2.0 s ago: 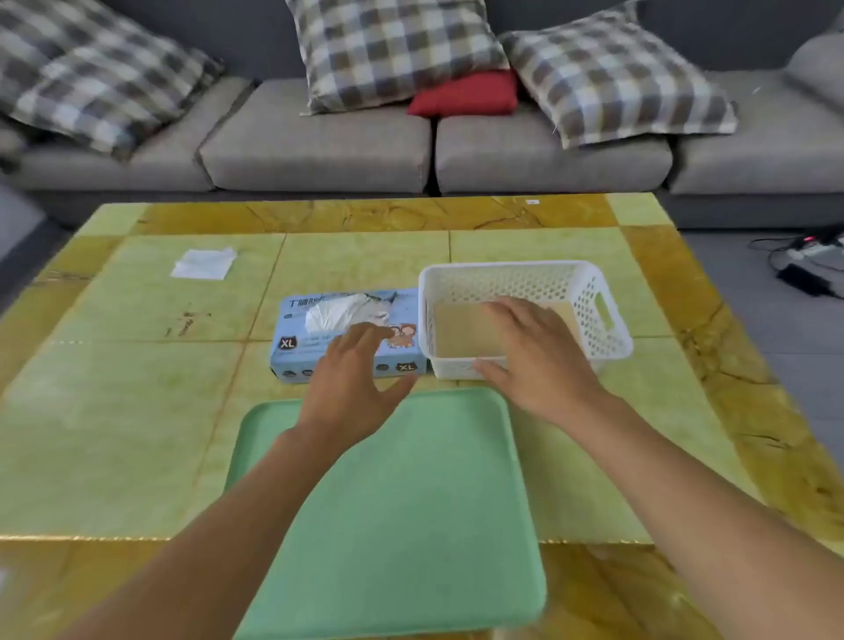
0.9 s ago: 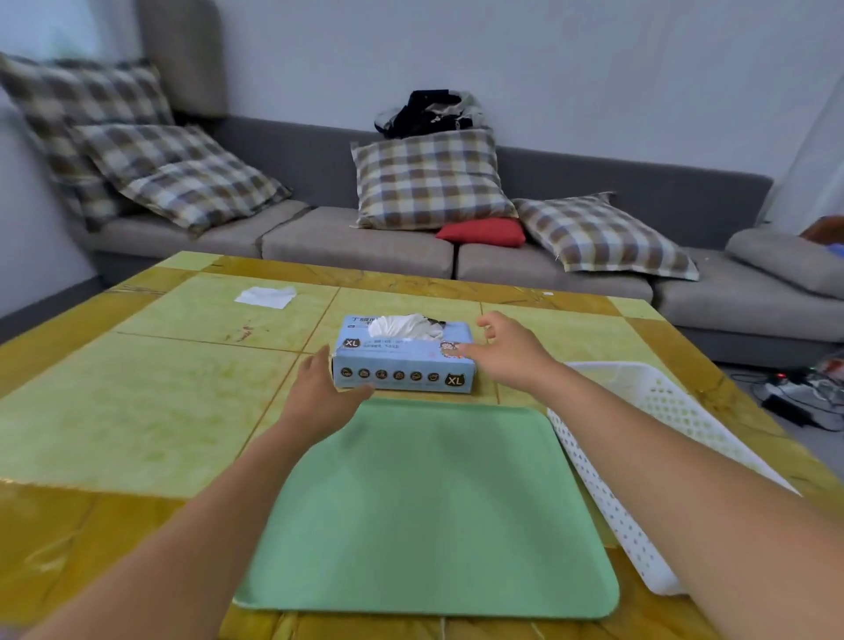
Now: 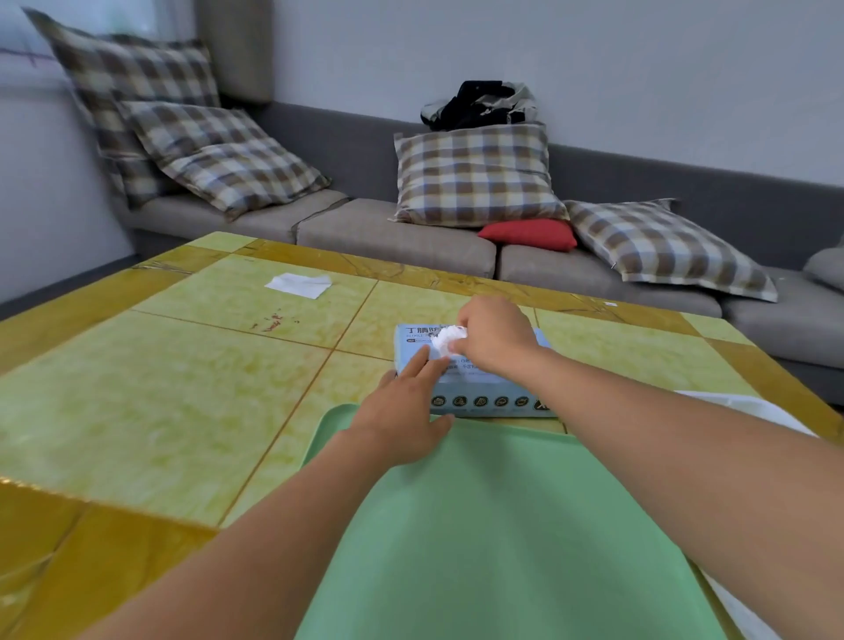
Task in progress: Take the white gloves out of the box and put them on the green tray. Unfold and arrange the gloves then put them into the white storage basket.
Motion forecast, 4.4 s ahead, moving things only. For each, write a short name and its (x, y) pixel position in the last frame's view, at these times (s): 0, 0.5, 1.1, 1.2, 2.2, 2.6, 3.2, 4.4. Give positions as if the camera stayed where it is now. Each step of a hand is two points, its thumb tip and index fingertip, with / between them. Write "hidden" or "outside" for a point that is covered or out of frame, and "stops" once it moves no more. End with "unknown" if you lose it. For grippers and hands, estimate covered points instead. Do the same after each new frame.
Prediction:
blue glove box: (475, 372) (475, 372) (475, 372) (475, 372) (475, 372) (502, 385) (487, 372) (490, 375)
bunch of white gloves: (454, 340) (482, 325) (474, 321) (486, 318) (540, 314) (525, 343) (568, 277) (354, 504)
left hand: (452, 415)/(446, 357) (449, 408)/(447, 357) (449, 409)/(445, 355) (447, 407)/(442, 353) (472, 395)/(453, 365) (535, 411)/(493, 339) (523, 393)/(482, 324) (349, 479)/(378, 390)
right hand: (450, 343)/(476, 339) (500, 308)/(503, 304) (486, 320)/(494, 301) (495, 309)/(511, 291) (552, 311)/(553, 280) (526, 362)/(539, 352) (580, 276)/(590, 251) (342, 533)/(355, 446)

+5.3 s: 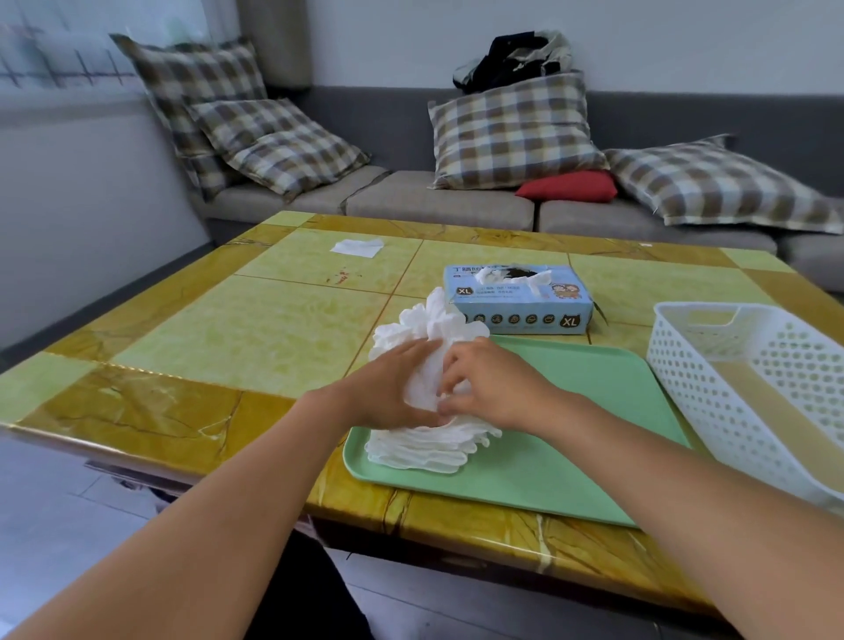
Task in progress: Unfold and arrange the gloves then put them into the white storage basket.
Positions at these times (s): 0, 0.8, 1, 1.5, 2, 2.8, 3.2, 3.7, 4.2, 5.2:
white glove: hidden (573, 352) (645, 340) (643, 340) (636, 338) (658, 259) (601, 418) (594, 430) (600, 445) (600, 445)
left hand: (450, 422)/(439, 337) (455, 406)/(445, 305) (630, 378)/(597, 293) (576, 338)/(615, 314) (577, 280)/(585, 283) (622, 235)/(633, 234) (548, 461)/(572, 462) (574, 403)/(573, 369) (426, 410)/(440, 333) (429, 404)/(459, 300)
right hand: (434, 408)/(432, 394) (614, 289)/(587, 300) (629, 271)/(615, 280) (639, 289)/(625, 291) (639, 300)/(612, 299) (671, 259)/(676, 241) (639, 483)/(635, 473) (596, 452)/(580, 391) (460, 417)/(449, 409) (629, 281)/(617, 276)

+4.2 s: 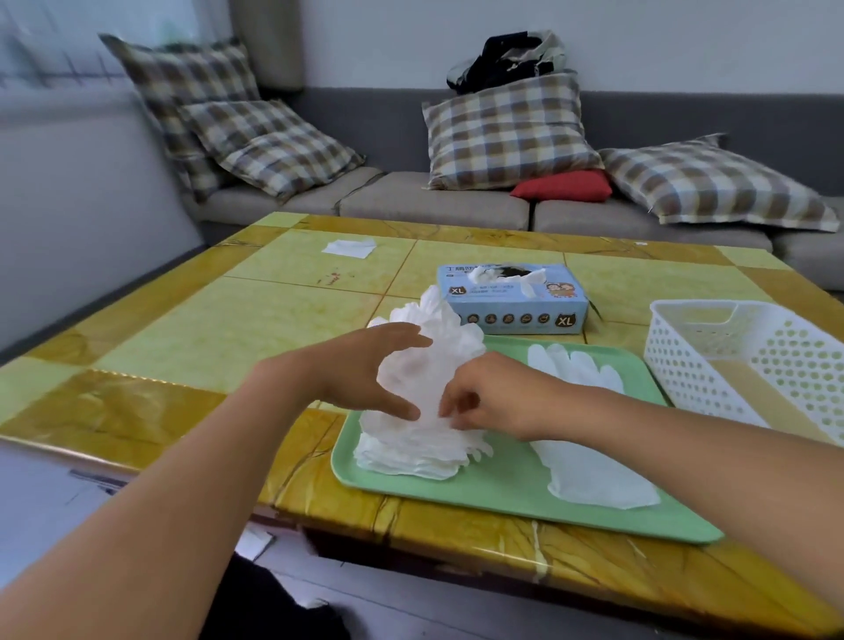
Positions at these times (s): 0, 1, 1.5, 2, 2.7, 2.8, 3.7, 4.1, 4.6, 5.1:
white glove: (587, 433) (587, 433) (587, 433) (587, 433) (587, 433) (587, 433) (587, 433) (597, 364) (583, 336) (797, 270)
white glove: hidden (616, 350) (613, 350) (599, 364) (586, 368) (588, 384) (586, 424) (592, 358) (579, 331) (778, 267)
left hand: (416, 413)/(431, 333) (420, 407)/(450, 299) (638, 312)/(612, 296) (593, 299)/(607, 303) (564, 398)/(546, 399) (565, 428)/(562, 423) (566, 512)/(570, 484) (604, 378)/(592, 333) (583, 268)/(581, 260) (797, 141)/(775, 168)
right hand: (452, 420)/(440, 412) (624, 277)/(611, 272) (642, 288)/(614, 299) (645, 307)/(607, 313) (615, 403)/(621, 409) (621, 415)/(617, 422) (635, 516)/(619, 479) (639, 355)/(609, 350) (627, 269)/(599, 265) outside

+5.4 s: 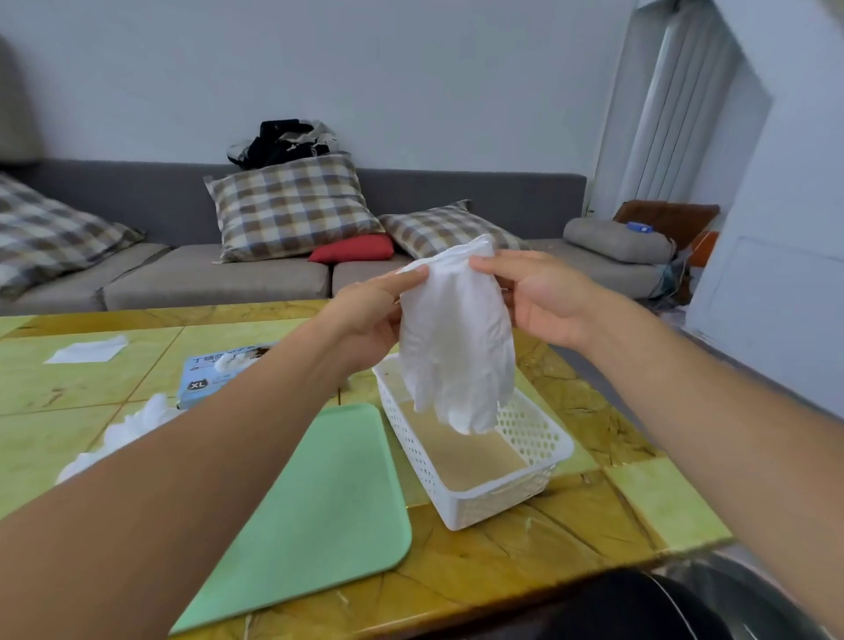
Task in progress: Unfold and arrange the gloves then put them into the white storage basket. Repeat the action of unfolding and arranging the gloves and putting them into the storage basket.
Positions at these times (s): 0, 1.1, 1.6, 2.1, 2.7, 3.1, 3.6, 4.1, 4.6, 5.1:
white glove: (456, 337) (459, 411) (481, 452) (476, 462) (469, 453) (478, 458) (481, 456) (434, 451) stops
white glove: (459, 333) (459, 411) (481, 452) (478, 462) (471, 452) (480, 456) (482, 454) (436, 448) stops
left hand: (432, 274)/(439, 281) (451, 429)/(446, 422) (483, 465)/(462, 471) (464, 483)/(428, 462) (463, 477)/(442, 447) (475, 508)/(446, 452) (484, 501)/(447, 459) (440, 447)/(434, 423) (154, 470)/(148, 449) (111, 512)/(163, 448)
right hand: (468, 267)/(458, 270) (486, 418)/(482, 415) (523, 484)/(510, 491) (457, 449)/(439, 410) (487, 488)/(499, 495) (464, 461)/(470, 423) (473, 457)/(467, 412) (455, 454)/(449, 427) (145, 562)/(135, 500) (192, 573)/(183, 558)

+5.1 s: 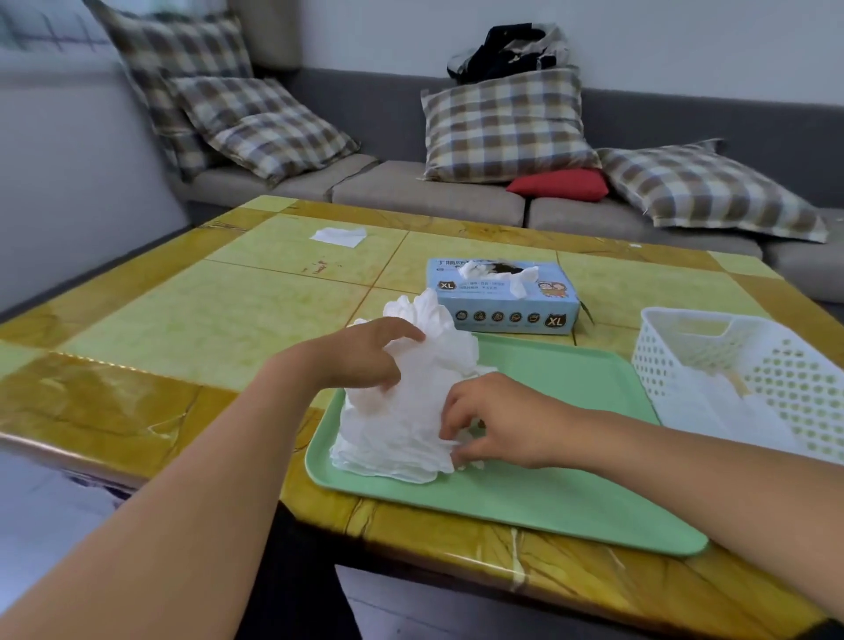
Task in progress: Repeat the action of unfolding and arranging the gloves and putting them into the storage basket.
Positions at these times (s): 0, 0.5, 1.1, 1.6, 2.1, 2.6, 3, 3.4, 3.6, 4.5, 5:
bunch of white gloves: (404, 393) (404, 393) (404, 393) (404, 393) (404, 393) (404, 393) (404, 393) (401, 396) (405, 395) (495, 386) (495, 386)
white glove: hidden (549, 369) (645, 364) (625, 283) (572, 410) (559, 436) (572, 445) stops
white glove: hidden hidden hidden hidden hidden hidden hidden (459, 389) (462, 388) (599, 355) (576, 371)
left hand: (384, 377)/(423, 334) (387, 394)/(409, 309) (599, 294)/(606, 291) (580, 255)/(582, 251) (530, 467)/(543, 462) (489, 364)/(490, 350) (439, 380)/(446, 335) (417, 440)/(448, 333) (439, 429)/(451, 319) (446, 413)/(458, 302) (588, 306)/(569, 305)
right hand: (451, 459)/(440, 441) (565, 308)/(534, 317) (628, 326)/(593, 330) (631, 273)/(622, 258) (592, 469)/(584, 463) (544, 436)/(545, 401) (441, 450)/(442, 437) (495, 383)/(483, 393) (482, 394)/(469, 403) (633, 265)/(583, 309) (619, 317)/(581, 314)

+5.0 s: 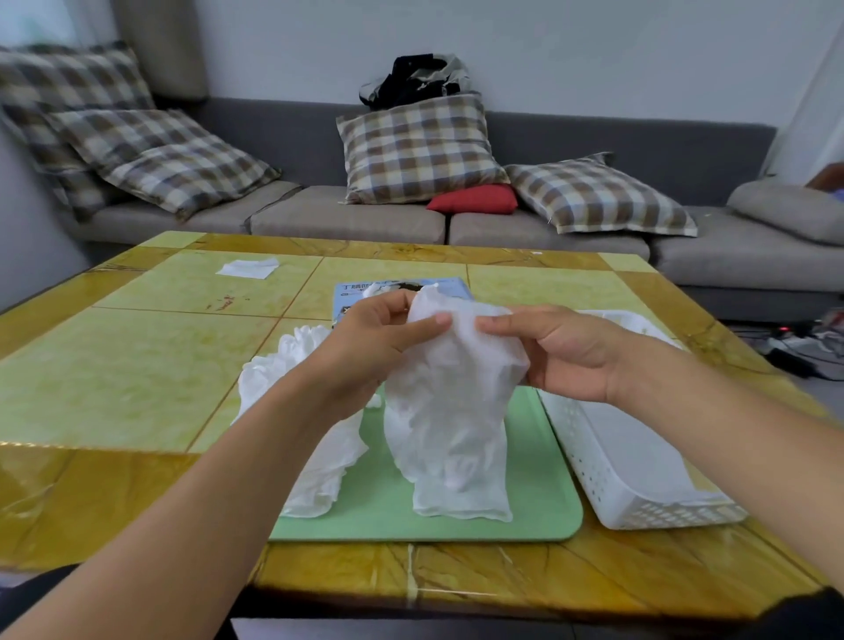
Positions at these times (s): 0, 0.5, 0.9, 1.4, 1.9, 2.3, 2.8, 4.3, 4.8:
white glove: (455, 462) (455, 462) (455, 462) (455, 462) (455, 462) (455, 462) (455, 462) (455, 462) (452, 409)
white glove: (451, 383) (444, 398) (464, 281) (453, 399) (456, 436) (460, 440) (461, 439) (453, 439) (456, 400)
left hand: (450, 322)/(443, 321) (449, 331)/(453, 344) (431, 256)/(445, 239) (438, 435)/(446, 429) (428, 487)/(446, 480) (466, 484)/(452, 411) (465, 485)/(465, 411) (415, 523)/(436, 486) (448, 398)/(450, 411)
right hand: (477, 328)/(454, 327) (476, 342)/(455, 334) (494, 256)/(493, 237) (489, 440)/(479, 436) (473, 482)/(492, 476) (476, 390)/(477, 377) (504, 368)/(501, 382) (504, 500)/(476, 493) (490, 407)/(478, 414)

